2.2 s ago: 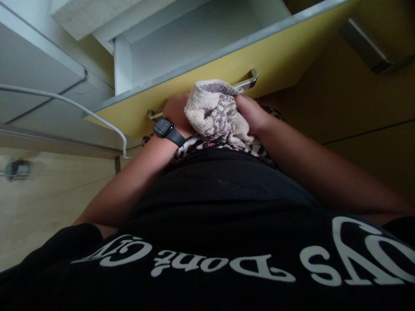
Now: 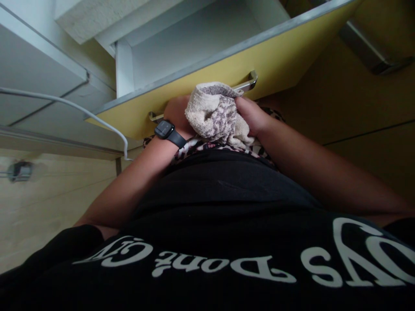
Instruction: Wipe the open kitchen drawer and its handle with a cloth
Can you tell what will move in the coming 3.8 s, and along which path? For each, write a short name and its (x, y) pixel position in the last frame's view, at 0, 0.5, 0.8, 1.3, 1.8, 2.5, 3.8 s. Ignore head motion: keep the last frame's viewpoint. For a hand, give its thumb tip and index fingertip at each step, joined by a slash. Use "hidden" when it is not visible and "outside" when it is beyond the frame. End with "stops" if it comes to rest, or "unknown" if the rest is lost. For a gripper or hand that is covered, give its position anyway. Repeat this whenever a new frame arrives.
right hand: (226, 97)/(216, 105) (233, 87)/(217, 104) (229, 90)/(216, 104) (226, 94)/(217, 106) (226, 94)/(216, 107) (226, 97)/(216, 106) (227, 93)/(215, 104)

